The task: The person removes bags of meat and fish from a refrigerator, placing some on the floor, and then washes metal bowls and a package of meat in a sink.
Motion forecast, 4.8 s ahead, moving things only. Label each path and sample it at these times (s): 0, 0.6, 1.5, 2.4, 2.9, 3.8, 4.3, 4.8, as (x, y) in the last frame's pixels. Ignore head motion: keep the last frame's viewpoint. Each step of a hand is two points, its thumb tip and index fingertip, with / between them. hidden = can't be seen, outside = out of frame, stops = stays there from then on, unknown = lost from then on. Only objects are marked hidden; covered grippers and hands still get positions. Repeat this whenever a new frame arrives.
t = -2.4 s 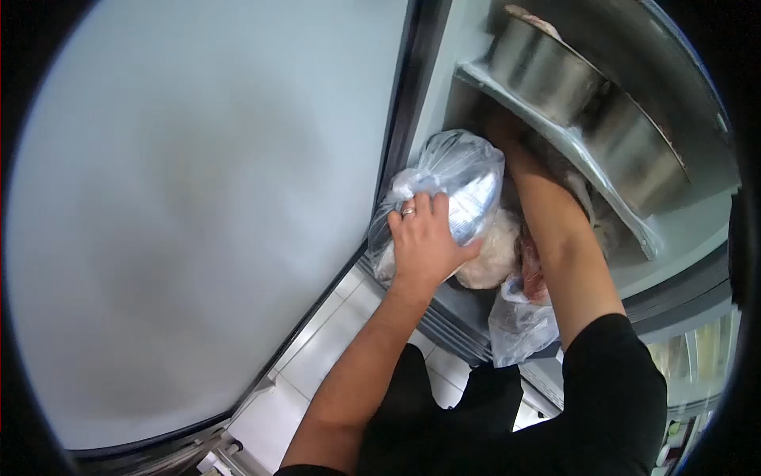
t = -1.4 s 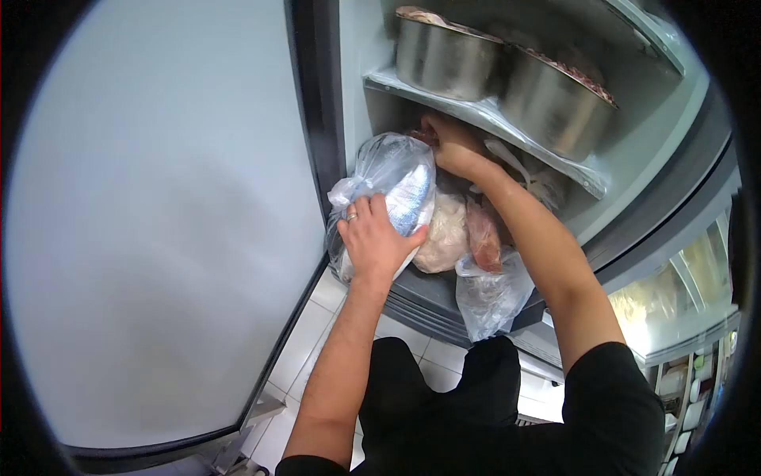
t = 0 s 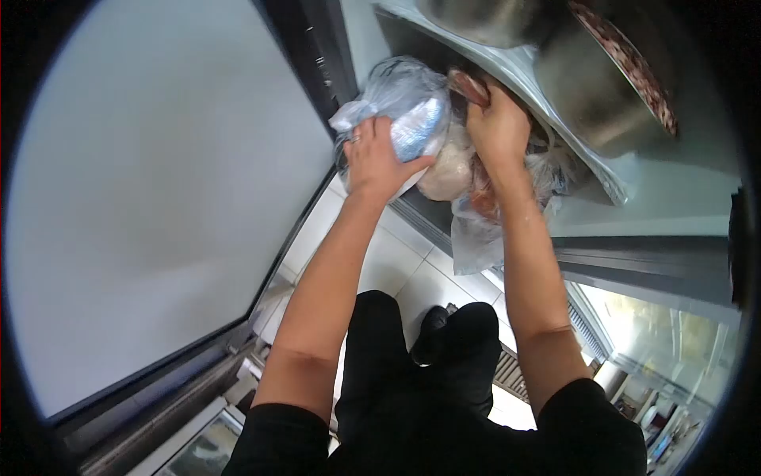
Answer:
labelled vacuum pack of meat: (467, 87) (463, 106) (482, 153) (461, 343) (471, 321) (469, 341) stops
wrapped slab of red meat: (482, 190) (482, 190) (482, 190) (482, 190) (482, 190) (482, 190) (482, 190) (479, 171)
right hand: (475, 98)/(483, 80) (464, 126)/(479, 111) (500, 161)/(488, 159) (460, 357)/(471, 351) (471, 343)/(478, 337) (428, 32)/(431, 24) (429, 42)/(431, 32) (466, 193)/(482, 160)

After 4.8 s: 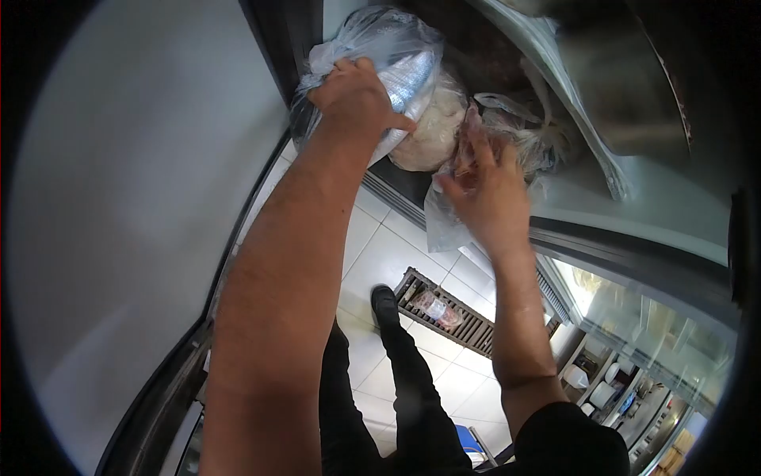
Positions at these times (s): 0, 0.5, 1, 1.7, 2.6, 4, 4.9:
clear bag of silver fish: (380, 67) (381, 63) (375, 64) (376, 70) (434, 50) (405, 51) (397, 53)
wrapped slab of red meat: (471, 143) (490, 136) (482, 82) hidden hidden hidden hidden
bag of pale pink meat: (432, 131) (432, 131) (432, 131) (432, 131) (432, 131) (442, 100) (412, 123)
left hand: (410, 130)/(355, 73) (411, 129)/(354, 74) (419, 126)/(357, 70) (413, 120)/(359, 69) (461, 94)/(439, 61) (408, 56)/(379, 69) (415, 85)/(402, 92)
right hand: (458, 168)/(479, 132) (518, 153)/(513, 142) (526, 99)/(514, 83) (412, 198)/(403, 190) (411, 127)/(396, 115) (361, 114)/(407, 85) (527, 48)/(512, 32)

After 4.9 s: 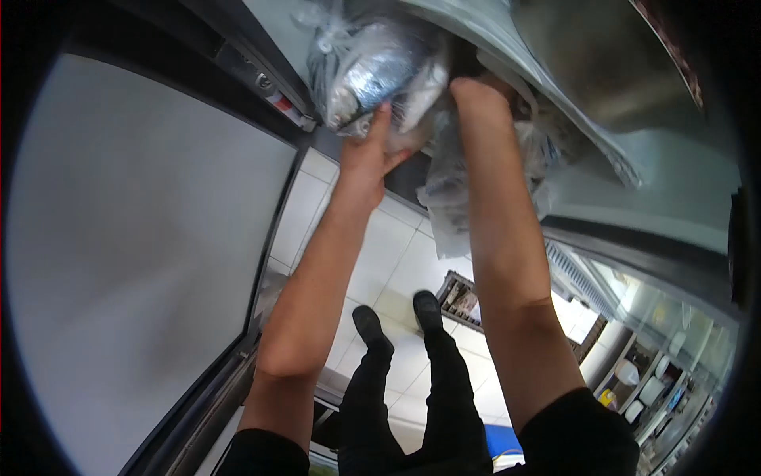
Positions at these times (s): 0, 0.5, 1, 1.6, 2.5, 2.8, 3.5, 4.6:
clear bag of silver fish: (376, 67) (378, 72) (381, 72) (381, 72) (381, 72) (381, 72) (381, 72) (391, 36)
white translucent bag of meat: (449, 196) (449, 196) (449, 196) (449, 196) (371, 285) (358, 299) (358, 264) (358, 264)
knotted bag of brownish meat: (529, 137) (534, 143) (532, 151) (525, 144) (406, 309) (399, 279) (412, 248) (412, 248)
white plastic tub: hidden hidden hidden hidden (504, 87) (504, 87) (504, 87) (473, 62)
left hand: (386, 101)/(386, 107) (384, 114)/(374, 124) (407, 202)/(375, 188) (418, 261)/(409, 243) (381, 292)/(380, 285) (357, 297)/(356, 295) (334, 278)/(322, 276) (423, 120)/(423, 75)
right hand: (504, 28)/(486, 14) (465, 48)/(452, 41) (513, 230)/(545, 204) (572, 126)/(575, 111) (430, 329)/(424, 302) (414, 301)/(413, 291) (408, 279)/(406, 263) (540, 82)/(548, 87)

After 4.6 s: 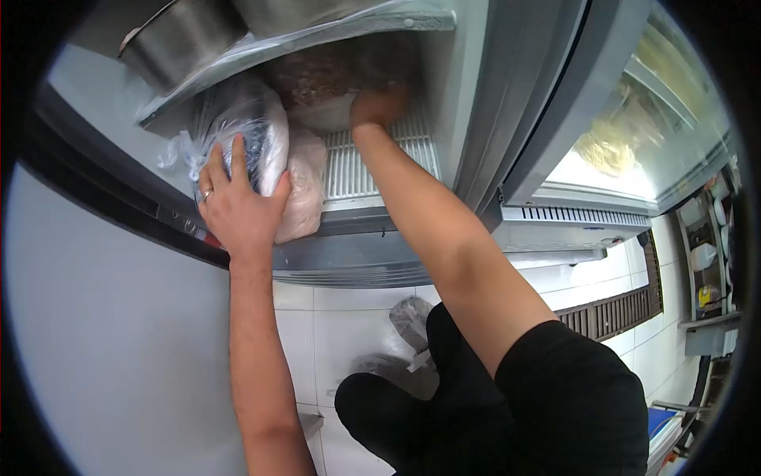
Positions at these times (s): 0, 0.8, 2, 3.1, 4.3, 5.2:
clear bag of silver fish: (241, 137) (241, 133) (240, 145) (234, 144) (246, 150) (249, 152)
white plastic tub: (327, 115) (327, 114) (349, 128) (344, 120) hidden hidden
left hand: (278, 175)/(240, 135) (280, 168)/(241, 132) (265, 207)/(216, 168) (268, 204)/(218, 164) (263, 207)/(211, 166) (262, 206)/(211, 166)
right hand: (378, 81)/(390, 80) (376, 78)/(396, 73) (377, 110)/(393, 94) (388, 87)/(393, 79) (262, 52)/(263, 43) (266, 38)/(267, 31)

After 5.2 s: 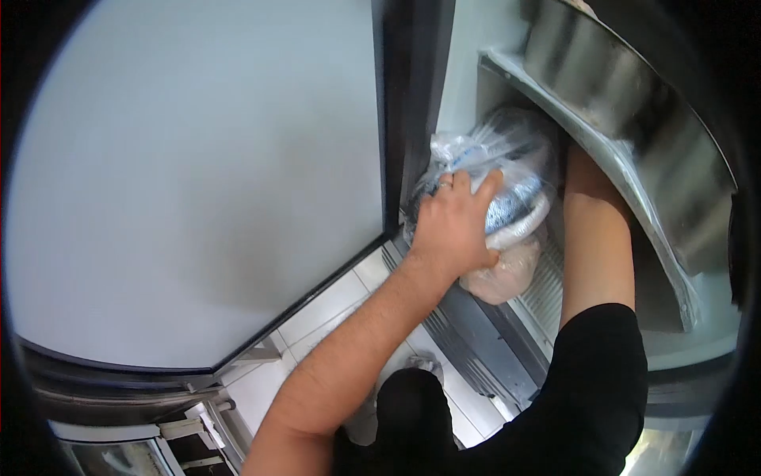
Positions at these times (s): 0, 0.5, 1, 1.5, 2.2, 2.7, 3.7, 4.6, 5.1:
clear bag of silver fish: (499, 178) (493, 187) (489, 186) (492, 186) (489, 185) (486, 186) (499, 190) (510, 191) (518, 204)
white plastic tub: hidden (559, 241) (559, 241) (559, 241) (559, 241) (559, 241) (559, 241) (560, 222) (601, 268)
clear bag of chopped red meat: hidden hidden hidden (607, 183) (593, 182) (595, 195) (585, 204) (591, 197) (596, 202)
left hand: (485, 250)/(492, 176) (486, 252)/(488, 179) (489, 253)/(490, 176) (488, 251)/(490, 174) (486, 249)/(487, 177) (486, 249)/(486, 175) (487, 251)/(490, 181) (484, 253)/(491, 182) (490, 260)/(501, 191)
right hand: (588, 115)/(591, 108) (591, 117)/(595, 109) (584, 111)/(587, 100) (563, 156)/(576, 140) (633, 173)/(631, 162) (573, 170)/(566, 156) (574, 229)/(604, 210) (564, 214)/(595, 199) (564, 214)/(591, 196)

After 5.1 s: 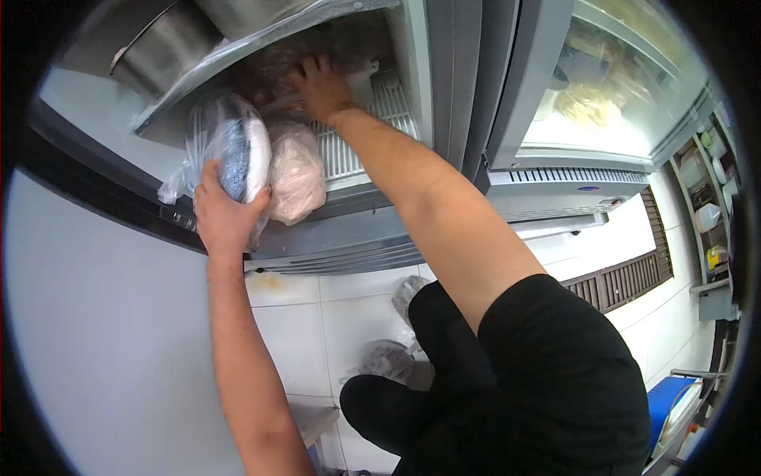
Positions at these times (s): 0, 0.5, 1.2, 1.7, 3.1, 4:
clear bag of silver fish: (228, 152) (231, 155) (225, 153) (224, 169) (231, 158) (253, 139)
bag of pale pink meat: (296, 173) (296, 173) (290, 169) (290, 194) (291, 173) (300, 186)
white plastic tub: (354, 88) (353, 89) (320, 98) stops
left hand: (263, 194)/(214, 163) (265, 190)/(216, 162) (265, 198)/(211, 164) (221, 218)/(211, 237) (205, 186)/(229, 180) (256, 159)/(242, 183)
right hand: (291, 105)/(289, 74) (276, 101)/(274, 75) (288, 207)/(302, 145) (255, 153)/(278, 128) (291, 197)/(307, 138) (305, 145)/(296, 142)

